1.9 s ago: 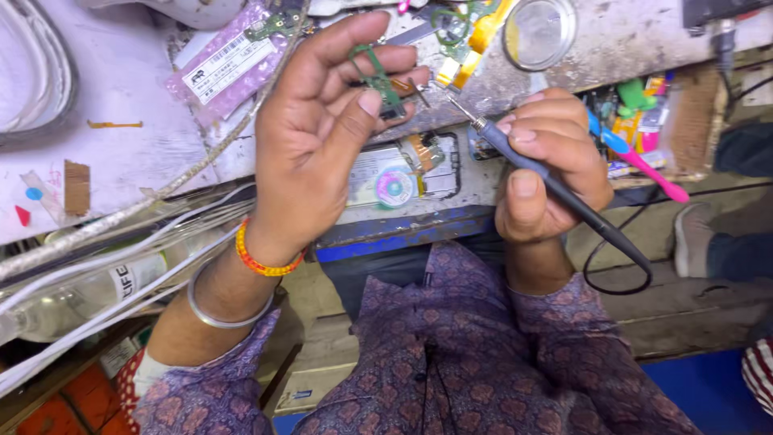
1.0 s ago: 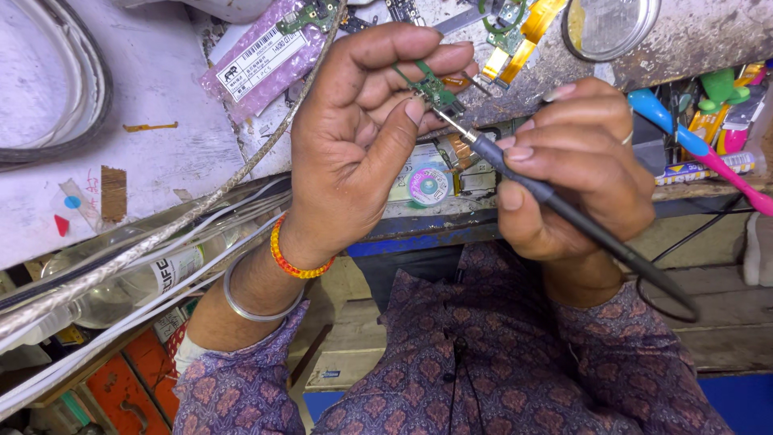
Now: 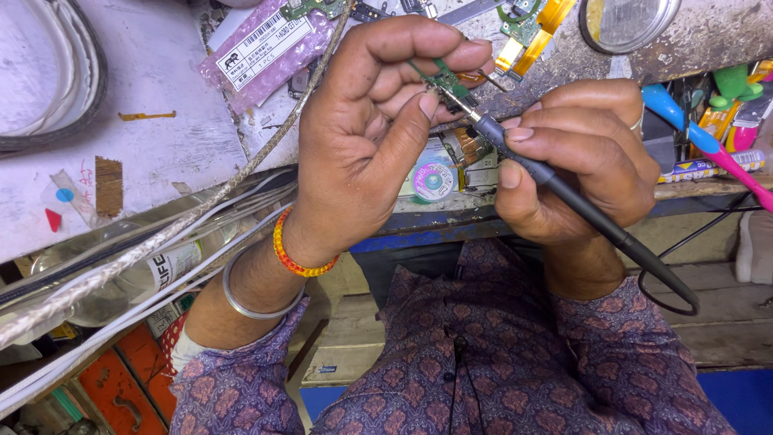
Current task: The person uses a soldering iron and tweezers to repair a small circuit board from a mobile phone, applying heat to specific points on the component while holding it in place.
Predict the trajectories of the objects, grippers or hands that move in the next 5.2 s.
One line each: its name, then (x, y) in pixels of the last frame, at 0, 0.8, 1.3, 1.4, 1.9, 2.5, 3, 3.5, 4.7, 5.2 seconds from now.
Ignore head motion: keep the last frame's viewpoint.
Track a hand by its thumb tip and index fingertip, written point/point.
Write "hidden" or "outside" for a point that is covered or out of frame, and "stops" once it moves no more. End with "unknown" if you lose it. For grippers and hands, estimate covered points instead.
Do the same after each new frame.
black and grey soldering iron: (564, 192) (564, 191) (563, 193) (560, 194) (551, 198) stops
right hand: (497, 151)/(521, 135) (496, 150)/(519, 133) (494, 150)/(518, 134) (492, 145)/(516, 134) (480, 153)/(499, 148) stops

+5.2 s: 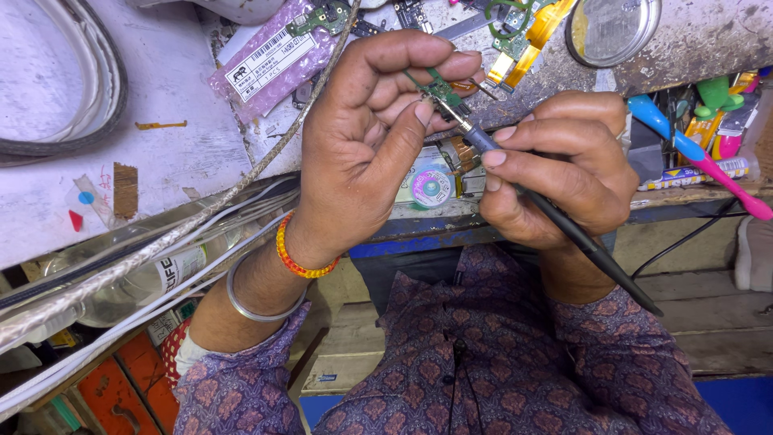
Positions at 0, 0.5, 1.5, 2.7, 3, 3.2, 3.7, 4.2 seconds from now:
black and grey soldering iron: (545, 205) (543, 203) (544, 207) (561, 202) (570, 197) (567, 200) (566, 205) (567, 208)
left hand: (426, 104)/(426, 59) (426, 104)/(426, 59) (427, 107)/(429, 63) (430, 111)/(431, 66) (432, 112)/(436, 59) (434, 114)/(436, 61) (437, 114)/(441, 67) (436, 116)/(440, 69)
right hand: (475, 163)/(491, 156) (477, 160)/(492, 156) (476, 165)/(492, 159) (498, 180)/(521, 154) (500, 168)/(533, 148) (502, 158)/(528, 151) (491, 163)/(519, 154) (490, 166)/(517, 157)

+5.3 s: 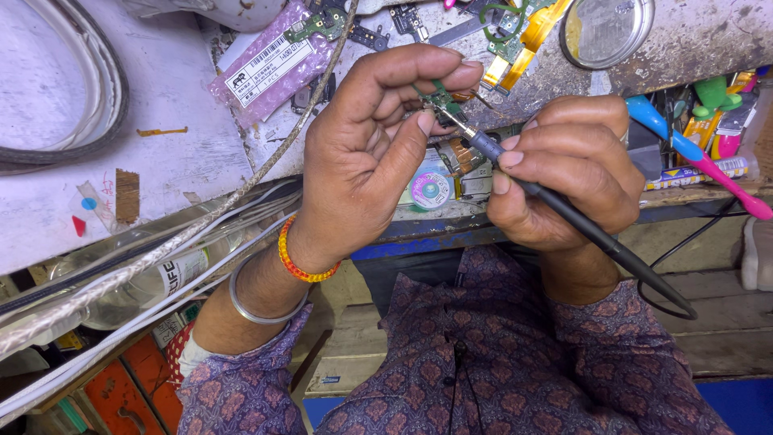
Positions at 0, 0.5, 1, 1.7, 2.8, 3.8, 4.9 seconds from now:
small green circuit board: (442, 103) (443, 102) (439, 108) (448, 111) (452, 88) stops
black and grey soldering iron: (564, 208) (566, 208) (735, 166) (759, 245) (561, 191) stops
left hand: (433, 118)/(436, 71) (432, 117)/(435, 70) (423, 118)/(419, 62) (425, 120)/(417, 64) (441, 103)/(439, 30) (443, 100)/(442, 30) (443, 103)/(443, 45)
right hand: (488, 165)/(516, 156) (489, 166)/(517, 157) (724, 157)/(723, 117) (702, 220)/(727, 165) (491, 149)/(509, 134) (487, 150)/(503, 137) (490, 155)/(501, 144)

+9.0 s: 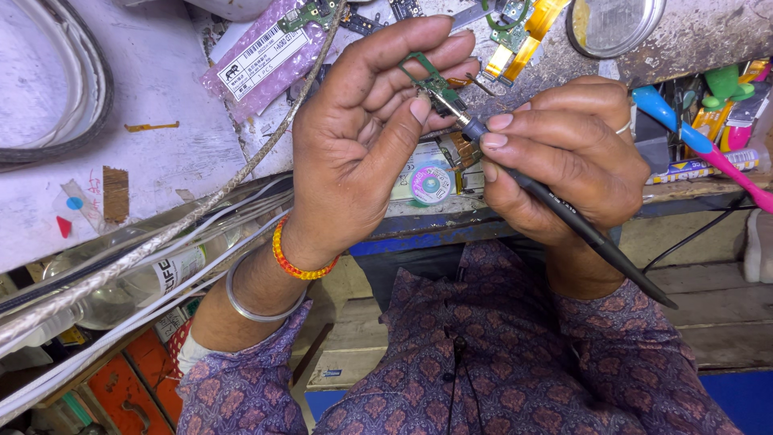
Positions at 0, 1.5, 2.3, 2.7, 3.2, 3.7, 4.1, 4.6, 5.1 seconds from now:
small green circuit board: (436, 88) hidden (436, 88) (438, 87) (442, 93) (445, 94) (442, 92) (441, 93) (451, 71)
black and grey soldering iron: (548, 199) (547, 201) (548, 200) (548, 201) (549, 202) (551, 202) (551, 201) (548, 200) (649, 164)
right hand: (474, 155)/(489, 142) (473, 158)/(488, 144) (473, 158)/(489, 144) (473, 158)/(489, 144) (477, 156)/(491, 147) (481, 154)/(493, 146) (478, 159)/(492, 147) (475, 157)/(490, 147) (585, 148)/(613, 110)

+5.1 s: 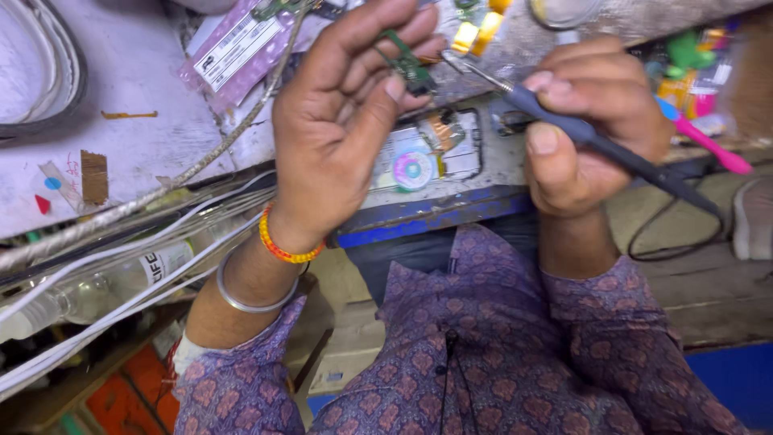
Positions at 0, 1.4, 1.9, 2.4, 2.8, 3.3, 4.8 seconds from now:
small green circuit board: (411, 68) (394, 96) (392, 94) (404, 96) (389, 99) (398, 114) (407, 126)
left hand: (396, 84)/(390, 21) (382, 104)/(391, 28) (379, 101)/(392, 25) (389, 109)/(402, 33) (375, 106)/(381, 25) (382, 115)/(408, 75) (388, 119)/(413, 81)

